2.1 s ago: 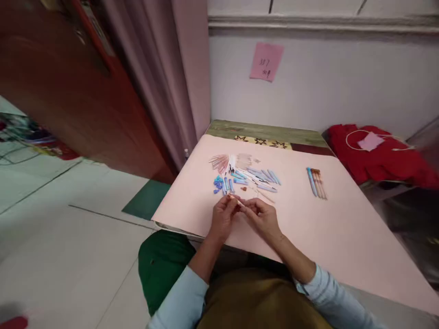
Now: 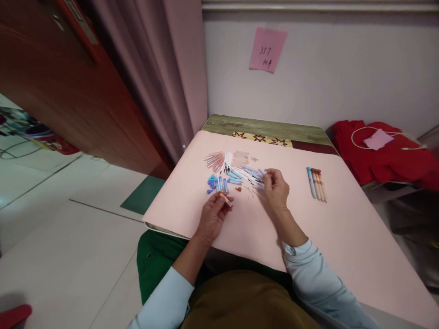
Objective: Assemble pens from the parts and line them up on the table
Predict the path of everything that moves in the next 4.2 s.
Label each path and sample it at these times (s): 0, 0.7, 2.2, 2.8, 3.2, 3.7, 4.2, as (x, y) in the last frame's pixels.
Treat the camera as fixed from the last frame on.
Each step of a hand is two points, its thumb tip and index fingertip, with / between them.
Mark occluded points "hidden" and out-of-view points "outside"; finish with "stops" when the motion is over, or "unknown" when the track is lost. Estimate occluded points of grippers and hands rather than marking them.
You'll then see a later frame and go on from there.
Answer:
beige upper pen barrel with brown end: (226, 199) (225, 200) (233, 191) (237, 194) (231, 189) stops
left hand: (225, 197)/(226, 195) (224, 198)/(224, 196) (235, 191)/(235, 189) (241, 195)/(240, 193) (227, 189)/(229, 190) (232, 189)/(231, 187) (232, 189)/(233, 187)
right hand: (267, 176)/(265, 173) (266, 177)/(264, 178) (250, 194)/(251, 193) (245, 199)/(250, 198) (267, 179)/(267, 180) (255, 189)/(254, 187) (253, 188)/(252, 188)

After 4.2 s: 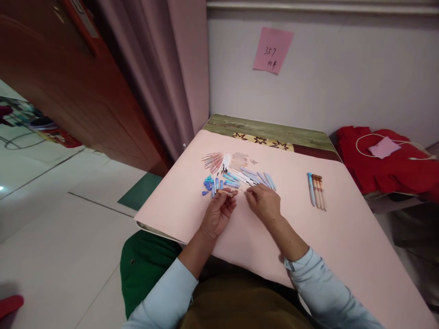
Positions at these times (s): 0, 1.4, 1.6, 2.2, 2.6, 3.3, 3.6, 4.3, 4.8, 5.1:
beige upper pen barrel with brown end: (225, 192) (232, 197) (232, 197) (225, 192) (225, 194) (224, 194) (225, 194) (225, 194) (227, 195) (221, 196)
left hand: (226, 193)/(228, 191) (236, 200)/(235, 196) (232, 197)/(233, 196) (225, 193)/(226, 194) (225, 194)/(226, 195) (225, 193)/(224, 195) (225, 195)/(225, 195) (226, 194)/(225, 195) (226, 195)/(228, 196) (220, 197)/(222, 193)
right hand: (249, 192)/(248, 192) (238, 205)/(242, 201) (242, 200)/(248, 200) (256, 199)/(256, 200) (257, 199)/(255, 201) (263, 199)/(265, 199) (265, 196)/(267, 198) (257, 196)/(253, 195) (255, 196)/(254, 198) (255, 196)/(251, 193)

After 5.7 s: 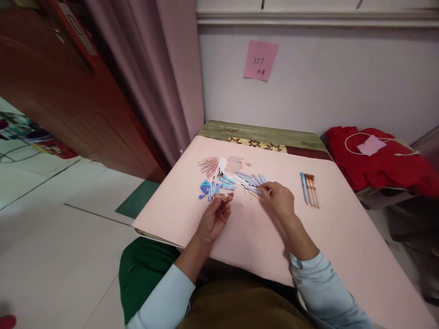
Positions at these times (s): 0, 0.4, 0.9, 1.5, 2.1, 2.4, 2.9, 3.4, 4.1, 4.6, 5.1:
beige upper pen barrel with brown end: (222, 196) (220, 197) (220, 196) (218, 198) (220, 200) (221, 199) (231, 209) (226, 185) (229, 182) (238, 183) (230, 182)
beige lower pen barrel: hidden (253, 196) (253, 196) (253, 196) hidden hidden hidden (260, 203) (258, 194) (250, 174) (262, 195)
white pen refill: hidden hidden hidden hidden hidden (247, 192) (254, 221) (238, 200) (238, 197) (245, 202) (244, 183)
left hand: (221, 198)/(223, 198) (222, 198)/(222, 198) (221, 198)/(223, 197) (221, 198)/(223, 197) (221, 200)/(224, 199) (223, 200)/(226, 200) (234, 212)/(236, 216) (225, 184)/(228, 182) (228, 180)/(231, 179) (239, 184)/(241, 184) (226, 182)/(230, 181)
right hand: (262, 191)/(260, 191) (263, 201)/(266, 202) (263, 199)/(264, 201) (264, 205)/(264, 206) (246, 188)/(246, 188) (253, 194)/(255, 197) (266, 217)/(264, 216) (263, 201)/(267, 204) (260, 201)/(261, 199) (237, 179)/(239, 183) (252, 186)/(251, 185)

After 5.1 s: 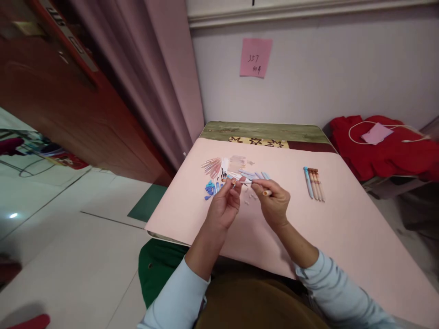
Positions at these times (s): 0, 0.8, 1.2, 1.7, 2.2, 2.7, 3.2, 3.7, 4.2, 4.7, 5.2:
beige upper pen barrel with brown end: (233, 182) (213, 182) (209, 179) (220, 179) (224, 178) (232, 180) (233, 191) (227, 198) (228, 201) (231, 203) (230, 199)
beige lower pen barrel: (265, 192) (253, 197) (257, 196) (257, 195) (261, 194) (257, 198) (249, 200) (251, 211) (249, 210) stops
left hand: (230, 182)/(234, 180) (216, 182)/(218, 180) (214, 178)/(217, 176) (223, 180)/(226, 179) (227, 177)/(230, 176) (235, 178)/(239, 179) (235, 190)/(238, 191) (225, 195)/(229, 197) (228, 197)/(233, 199) (233, 198)/(236, 200) (233, 197)/(236, 199)
right hand: (255, 184)/(253, 183) (261, 202)/(261, 206) (265, 201)/(265, 206) (268, 202)/(267, 207) (271, 201)/(270, 206) (260, 206)/(264, 205) (253, 206)/(252, 207) (248, 213)/(250, 212) (245, 210)/(247, 210) (249, 212)/(249, 211) (245, 210)/(250, 204)

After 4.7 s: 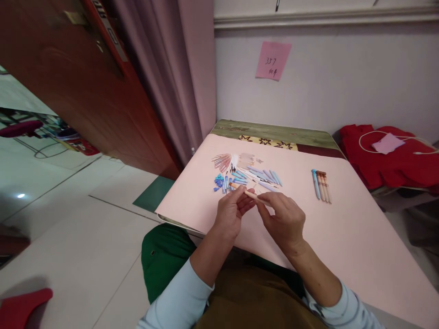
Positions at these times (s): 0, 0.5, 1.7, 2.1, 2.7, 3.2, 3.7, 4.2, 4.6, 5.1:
beige upper pen barrel with brown end: (242, 190) (241, 187) (257, 191) (270, 181) (270, 182) (264, 181) (266, 179) (270, 182) (287, 180) (335, 178)
beige lower pen barrel: (258, 198) (258, 196) (268, 203) (276, 191) (277, 193) (272, 190) (273, 191) (274, 192) (291, 190) (337, 189)
brown pen topper: (243, 187) (243, 187) (243, 187) (247, 183) (252, 175) (257, 169) (261, 172) (267, 174) (284, 171) (335, 171)
left hand: (245, 186)/(247, 188) (246, 184)/(247, 188) (268, 192)/(264, 198) (255, 185)/(254, 184) (253, 179)/(253, 177) (256, 163)/(256, 163) (263, 168)/(261, 166) (274, 169)/(272, 167) (287, 171)/(274, 153) (263, 203)/(263, 201)
right hand: (260, 199)/(259, 199) (256, 198)/(260, 194) (269, 207)/(269, 208) (279, 192)/(275, 201) (283, 194)/(276, 201) (276, 193)/(271, 201) (277, 194)/(272, 201) (274, 199)/(274, 202) (294, 192)/(291, 194) (340, 190)/(339, 194)

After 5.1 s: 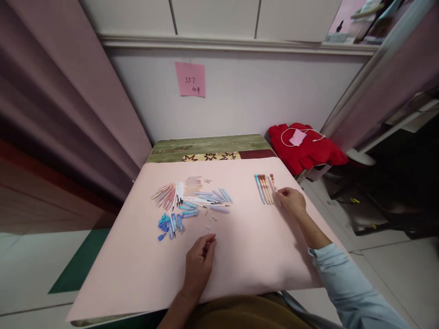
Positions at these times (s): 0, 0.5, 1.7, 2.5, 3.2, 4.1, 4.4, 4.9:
left hand: (215, 243)/(216, 237) (215, 243)/(217, 238) (210, 246)/(212, 243) (156, 247)/(153, 243) (177, 247)/(166, 216) (166, 242)/(165, 230) (196, 230)/(200, 228) (192, 227)/(193, 227)
right hand: (278, 193)/(279, 196) (274, 190)/(274, 193) (232, 199)/(232, 198) (224, 214)/(224, 213) (225, 211)/(226, 211) (227, 205)/(229, 206) (229, 202)/(230, 203) (224, 214)/(224, 214)

